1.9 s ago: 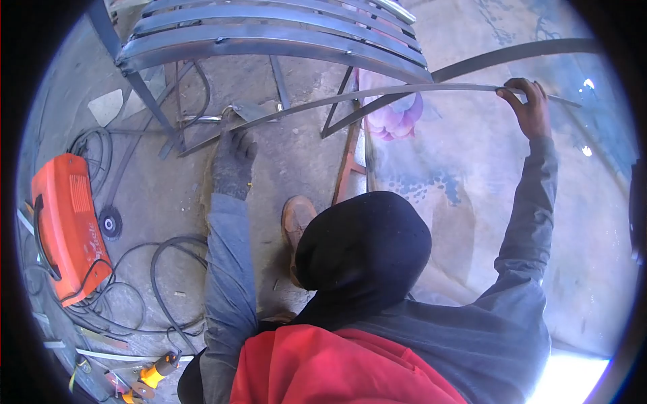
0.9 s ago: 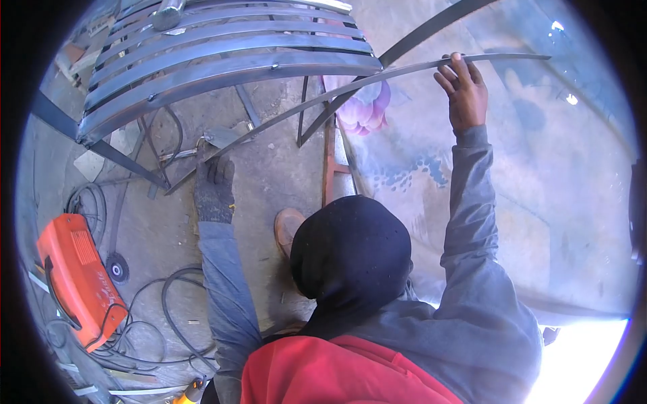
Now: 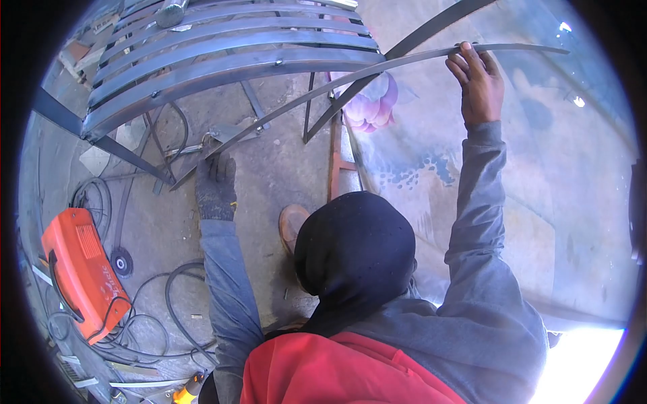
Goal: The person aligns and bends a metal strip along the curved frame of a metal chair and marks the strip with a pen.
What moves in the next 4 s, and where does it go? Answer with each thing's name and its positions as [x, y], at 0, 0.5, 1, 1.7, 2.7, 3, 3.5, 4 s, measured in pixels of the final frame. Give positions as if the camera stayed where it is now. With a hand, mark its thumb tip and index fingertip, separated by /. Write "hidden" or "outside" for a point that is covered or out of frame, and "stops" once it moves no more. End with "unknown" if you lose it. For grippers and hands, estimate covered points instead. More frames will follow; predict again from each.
long flat metal strip: [356, 76] [362, 71] [322, 93] [298, 98] [293, 97] [286, 101] [324, 86] [348, 84]
left hand: [200, 160]/[209, 153] [199, 161]/[208, 152] [204, 161]/[211, 149] [193, 161]/[202, 150] [193, 161]/[211, 157] [194, 161]/[211, 157] [201, 157]/[213, 147] [210, 170]/[220, 168]
right hand: [468, 48]/[472, 49] [467, 45]/[464, 43] [464, 73]/[452, 63] [474, 54]/[464, 46] [479, 45]/[472, 39] [478, 46]/[471, 38] [468, 64]/[460, 49] [469, 68]/[458, 55]

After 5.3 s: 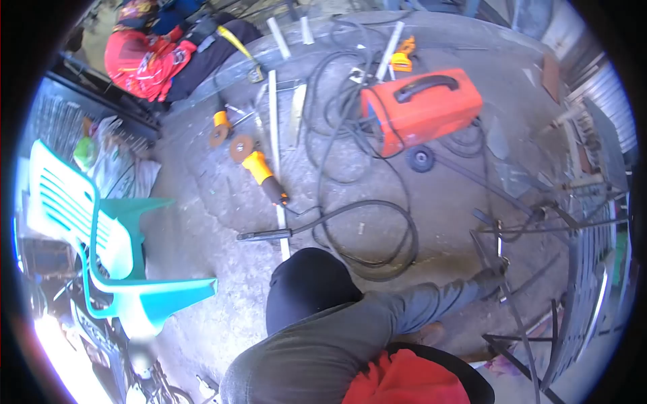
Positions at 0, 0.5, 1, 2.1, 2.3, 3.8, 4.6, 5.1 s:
long flat metal strip: hidden [529, 341] [536, 346] [488, 309] [476, 314] [462, 250] stops
white marker pen: [391, 71] [391, 71] [391, 71] [391, 71] [391, 71] [391, 71] [442, 101] [518, 167]

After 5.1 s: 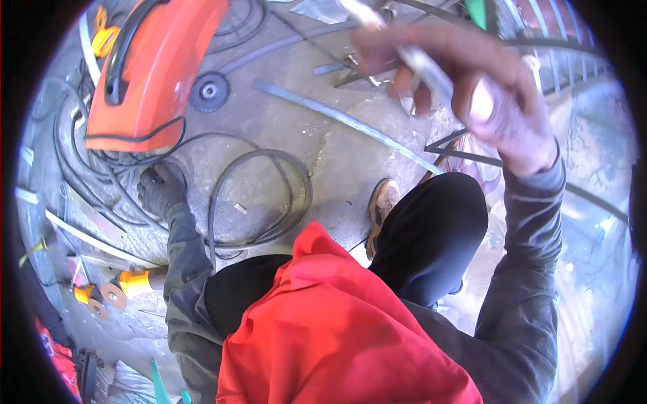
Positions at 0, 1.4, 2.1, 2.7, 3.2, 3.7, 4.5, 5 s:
long flat metal strip: [409, 154] [434, 164] [405, 151] [408, 153] [426, 162] [452, 171] [505, 197] [524, 206]
white marker pen: [409, 53] hidden hidden hidden hidden [424, 180] [476, 198] [494, 201]
left hand: [161, 162]/[151, 171] [374, 140]/[367, 122] [392, 170]/[380, 154] [386, 159]/[375, 145] [338, 164]/[324, 157] [350, 141]/[337, 124] [420, 149]/[408, 134] [398, 139]/[369, 118]

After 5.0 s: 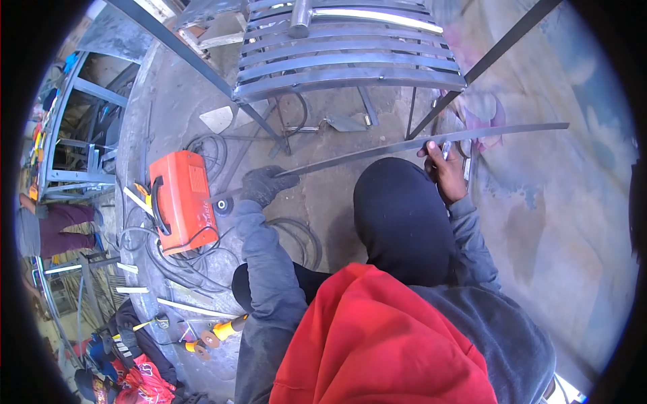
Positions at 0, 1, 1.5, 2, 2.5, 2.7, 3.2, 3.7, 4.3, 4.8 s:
long flat metal strip: [396, 147] [396, 119] [394, 113] [405, 108] [407, 115] [409, 117] [420, 105] [444, 92] [415, 113] [423, 105]
white marker pen: [444, 153] [496, 134] [493, 126] [504, 110] [502, 121] [501, 132] [497, 129] [504, 115] [492, 125] [499, 123]
left hand: [295, 179]/[282, 175] [343, 142]/[338, 135] [339, 138]/[334, 132] [340, 134]/[336, 128] [349, 139]/[343, 131] [356, 139]/[350, 129] [361, 130]/[352, 129] [364, 128]/[353, 125] [372, 131]/[362, 127] [385, 123]/[374, 118]
right hand: [431, 144]/[424, 156] [493, 99]/[480, 105] [485, 91]/[471, 99] [490, 86]/[483, 92] [486, 94]/[485, 102] [490, 100]/[486, 103] [485, 99]/[482, 97] [492, 84]/[490, 91] [496, 96]/[493, 94] [514, 82]/[506, 91]

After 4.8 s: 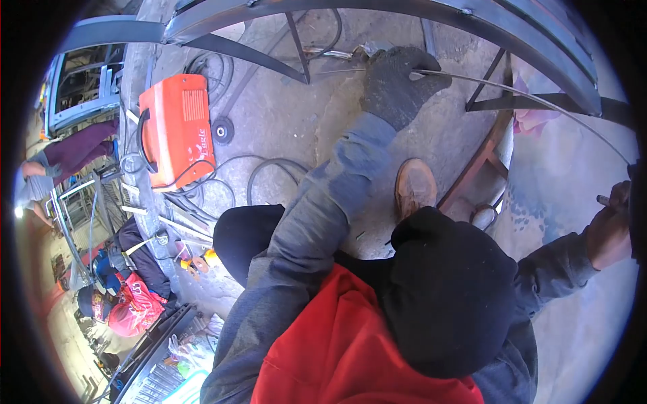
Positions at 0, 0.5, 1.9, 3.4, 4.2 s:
long flat metal strip: [521, 93] [526, 83] [502, 71] [541, 93] [573, 106]
white marker pen: [609, 203] [612, 200] [622, 202] [622, 198] [626, 211]
left hand: [446, 85]/[432, 70] [444, 76]/[426, 62] [430, 73]/[416, 61] [437, 73]/[419, 58] [441, 71]/[422, 62]

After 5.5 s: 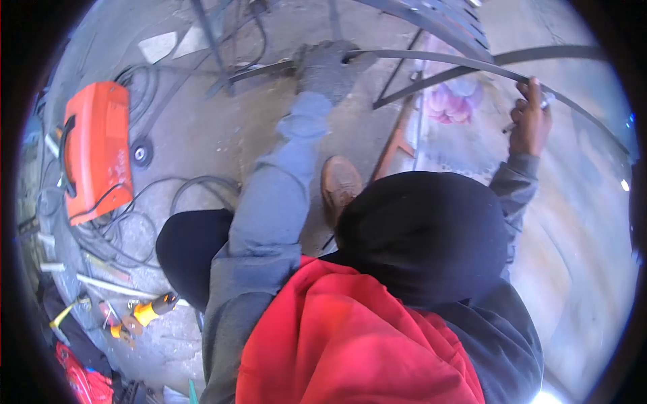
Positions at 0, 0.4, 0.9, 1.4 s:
long flat metal strip: [455, 61] [456, 61] [465, 72] [437, 60]
white marker pen: [529, 112] [527, 114] [543, 133] [533, 112]
left hand: [372, 61]/[354, 53] [375, 61]/[356, 53] [397, 70]/[378, 60] [364, 68]/[348, 63]
right hand: [535, 81]/[526, 84] [534, 81]/[527, 84] [562, 102]/[556, 101] [539, 78]/[533, 80]

